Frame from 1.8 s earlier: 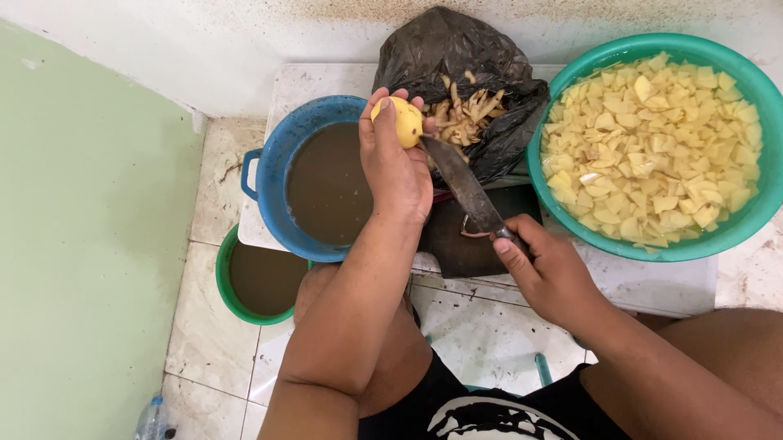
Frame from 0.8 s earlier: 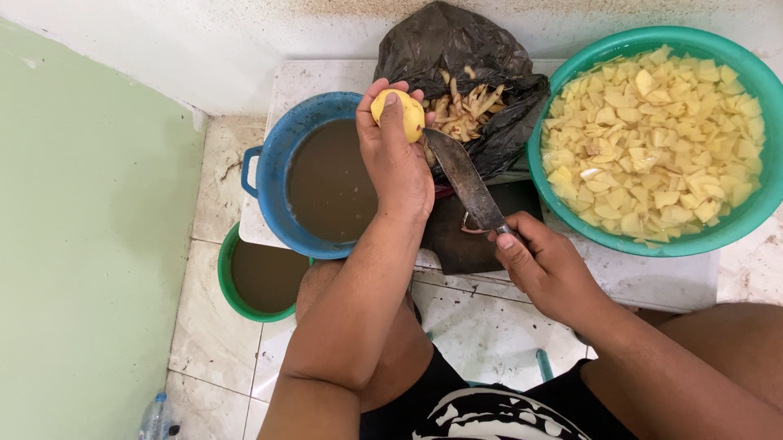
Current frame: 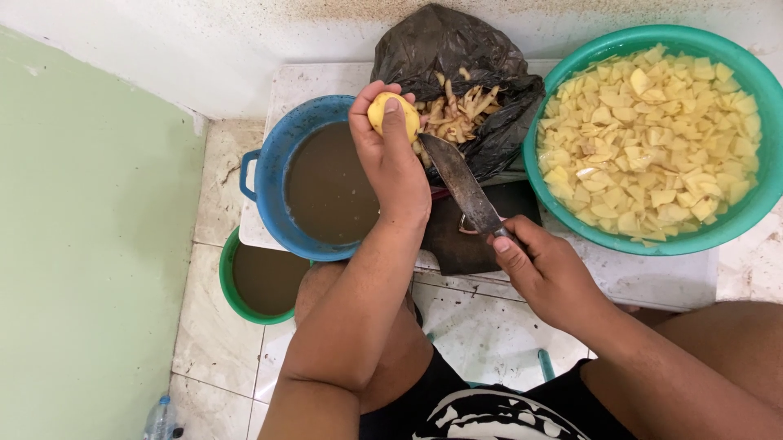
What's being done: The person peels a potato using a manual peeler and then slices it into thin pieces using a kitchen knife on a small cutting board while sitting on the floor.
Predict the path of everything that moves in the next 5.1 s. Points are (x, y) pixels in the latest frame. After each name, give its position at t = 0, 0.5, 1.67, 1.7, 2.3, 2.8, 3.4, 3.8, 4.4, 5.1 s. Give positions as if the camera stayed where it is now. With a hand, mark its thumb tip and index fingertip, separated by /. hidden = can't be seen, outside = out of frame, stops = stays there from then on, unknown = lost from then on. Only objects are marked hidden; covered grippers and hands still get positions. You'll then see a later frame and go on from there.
peeled yellow potato: (393, 117) (395, 120) (400, 120) (402, 121) (401, 123) (408, 125) (394, 120) stops
kitchen knife with wooden handle: (477, 207) (474, 213) (478, 214) (478, 214) (482, 218) (479, 227) (482, 219) (480, 213) stops
left hand: (395, 109)/(384, 87) (389, 106)/(382, 87) (391, 104)/(387, 94) (396, 105)/(388, 96) (402, 108)/(382, 98) (401, 107)/(394, 101) (386, 96)/(381, 93) (402, 93)/(396, 76) (383, 90)/(393, 85) (384, 90)/(395, 87)
right hand: (497, 245)/(491, 249) (497, 238)/(484, 257) (503, 246)/(492, 259) (504, 246)/(492, 260) (504, 259)/(492, 262) (509, 246)/(483, 270) (513, 246)/(488, 263) (500, 256)/(494, 246) stops

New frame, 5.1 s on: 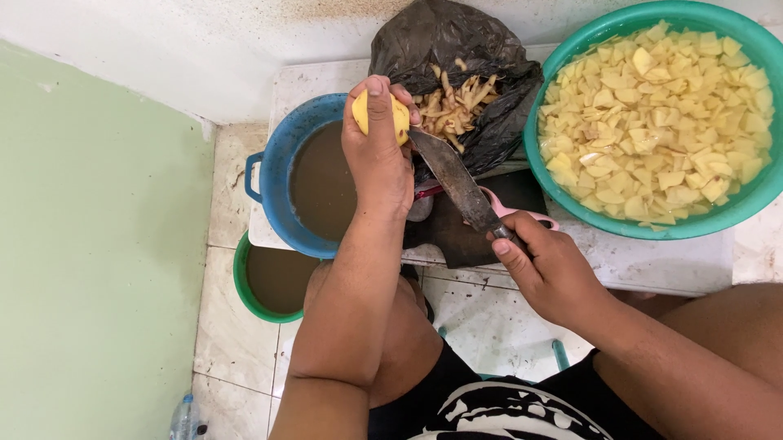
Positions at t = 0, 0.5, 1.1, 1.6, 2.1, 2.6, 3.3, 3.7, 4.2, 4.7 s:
peeled yellow potato: (380, 116) (381, 115) (382, 117) (387, 119) (396, 119) (410, 119) (457, 138) (419, 123) (415, 127) (407, 127)
kitchen knife with wooden handle: (473, 205) (474, 207) (473, 207) (474, 211) (470, 218) (519, 166) (515, 105) (518, 97) (531, 170) (516, 206)
left hand: (372, 86)/(385, 83) (375, 86)/(385, 82) (379, 89)/(386, 82) (372, 89)/(392, 89) (365, 91)/(392, 88) (373, 93)/(402, 89) (428, 111)/(458, 106) (392, 113)/(413, 90) (373, 96)/(419, 83) (383, 100)/(393, 100)
right hand: (497, 247)/(492, 236) (496, 248)/(493, 238) (496, 249)/(492, 238) (497, 246)/(486, 249) (496, 240)/(475, 250) (493, 208)/(511, 216) (497, 136)/(495, 146) (500, 131)/(496, 126) (529, 195)/(527, 215) (521, 232)/(512, 245)

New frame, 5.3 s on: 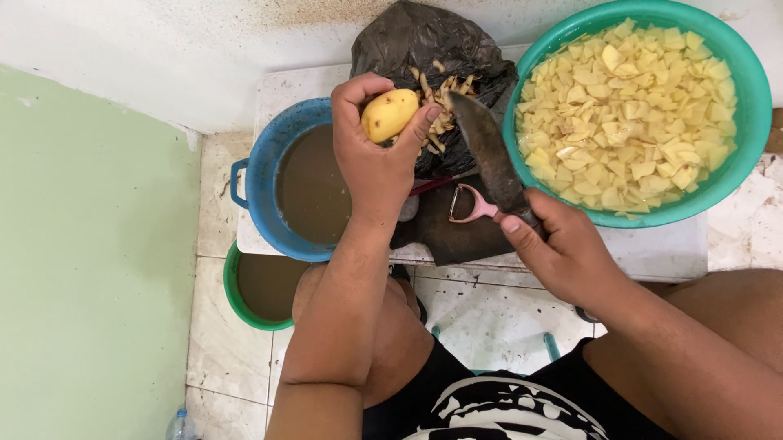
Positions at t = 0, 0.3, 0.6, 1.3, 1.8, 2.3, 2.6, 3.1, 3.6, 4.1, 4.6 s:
peeled yellow potato: (390, 115) (401, 124) (393, 121) (390, 124) (392, 139) (386, 138) (385, 138) (387, 137) (393, 138) (397, 138) (402, 138)
kitchen knife with wooden handle: (507, 191) (516, 182) (516, 182) (504, 198) (476, 234) (477, 233) (477, 234) (477, 234) (484, 239) (485, 230) (485, 228)
left hand: (436, 110)/(385, 91) (450, 129)/(404, 101) (439, 118)/(405, 94) (400, 107)/(401, 91) (376, 105)/(403, 117) (381, 107)/(402, 118) (380, 111)/(400, 119) (384, 111)/(402, 120) (370, 118)/(403, 119) (373, 115)/(405, 121) (376, 114)/(409, 117)
right hand: (507, 225)/(510, 233) (517, 214)/(506, 220) (515, 214)/(506, 219) (523, 212)/(506, 245) (503, 237)/(486, 279) (505, 236)/(483, 276) (502, 236)/(483, 279) (503, 237)/(483, 277) (512, 239)/(490, 284) (512, 230)/(491, 271) (513, 228)/(495, 269)

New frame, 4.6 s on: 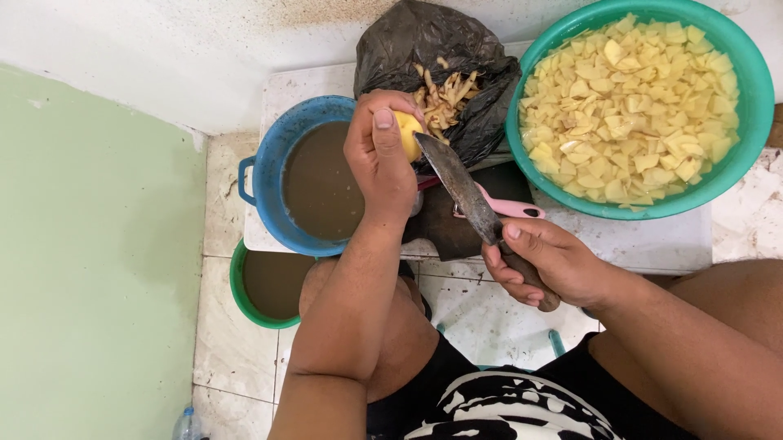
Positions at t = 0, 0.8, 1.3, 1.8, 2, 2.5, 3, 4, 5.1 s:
peeled yellow potato: (403, 134) (391, 132) (393, 134) (419, 130) (434, 139) (459, 238) (433, 223) (437, 224) (444, 221)
kitchen knife with wooden handle: (486, 224) (491, 200) (484, 207) (512, 182) (545, 152) (492, 171) (492, 213) (576, 236) (508, 251)
pink vegetable peeler: (497, 205) (497, 205) (497, 205) (497, 205) (497, 205) (497, 205) (494, 245) (616, 204) (616, 204)
left hand: (376, 111)/(409, 114) (349, 107)/(394, 105) (350, 113)/(393, 108) (404, 106)/(424, 107) (457, 153)/(447, 118) (467, 260)/(464, 231) (446, 213)/(430, 195) (449, 243)/(430, 203) (452, 235)/(436, 199)
right hand: (512, 223)/(495, 264) (512, 207)/(495, 237) (506, 213)/(493, 248) (515, 208)/(507, 219) (542, 195)/(542, 173) (495, 222)/(508, 211) (506, 232)/(507, 217) (563, 275)/(579, 268) (509, 271)/(511, 273)

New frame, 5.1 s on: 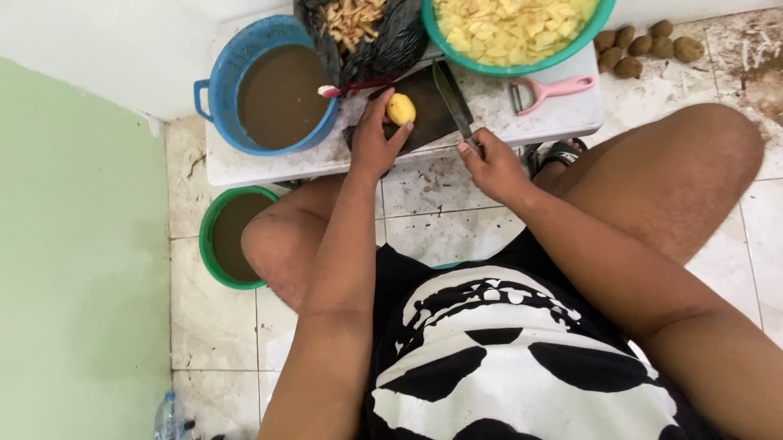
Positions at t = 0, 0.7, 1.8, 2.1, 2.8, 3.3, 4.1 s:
peeled yellow potato: (400, 110) (400, 102) (396, 98) (398, 90) (395, 87) (397, 92) (399, 103)
kitchen knife with wooden handle: (462, 125) (463, 113) (430, 142) (421, 135) (418, 136) (420, 137) (420, 143)
left hand: (410, 123)/(390, 90) (408, 121)/(390, 85) (393, 107)/(380, 74) (397, 100)/(385, 73) (393, 96)/(382, 70) (394, 101)/(383, 74) (399, 110)/(386, 84)
right hand: (466, 142)/(469, 149) (461, 137)/(463, 141) (441, 151)/(435, 175) (434, 140)/(431, 171) (429, 140)/(427, 169) (428, 140)/(428, 170) (427, 147)/(428, 181)

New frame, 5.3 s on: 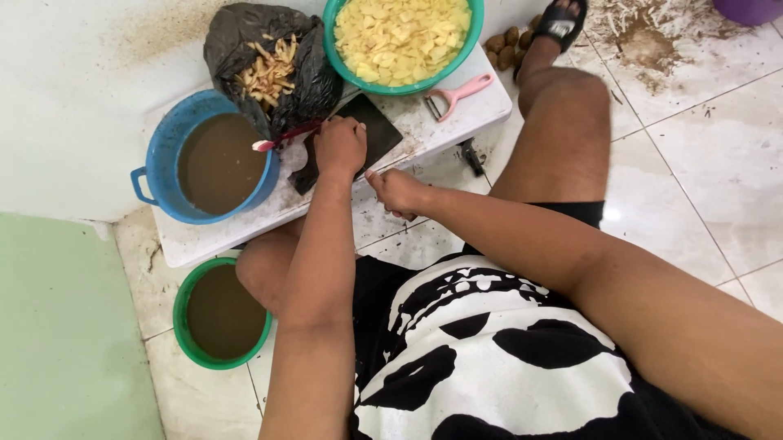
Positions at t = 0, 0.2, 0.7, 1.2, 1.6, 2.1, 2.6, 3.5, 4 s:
kitchen knife with wooden handle: (369, 175) (368, 177) (363, 167) (363, 161) (368, 162) (372, 164) (370, 156) stops
left hand: (360, 124)/(358, 130) (360, 118)/(356, 125) (360, 110)/(351, 104) (363, 112)/(348, 100) (366, 118)/(350, 104) (367, 115)/(357, 105) (360, 120)/(352, 109) stops
right hand: (372, 173)/(385, 203) (373, 176)/(384, 206) (367, 168)/(378, 197) (370, 162)/(381, 192) (370, 163)/(385, 189) (377, 168)/(385, 193) (517, 100)/(503, 117) (551, 162)/(549, 174) (556, 175)/(551, 178)

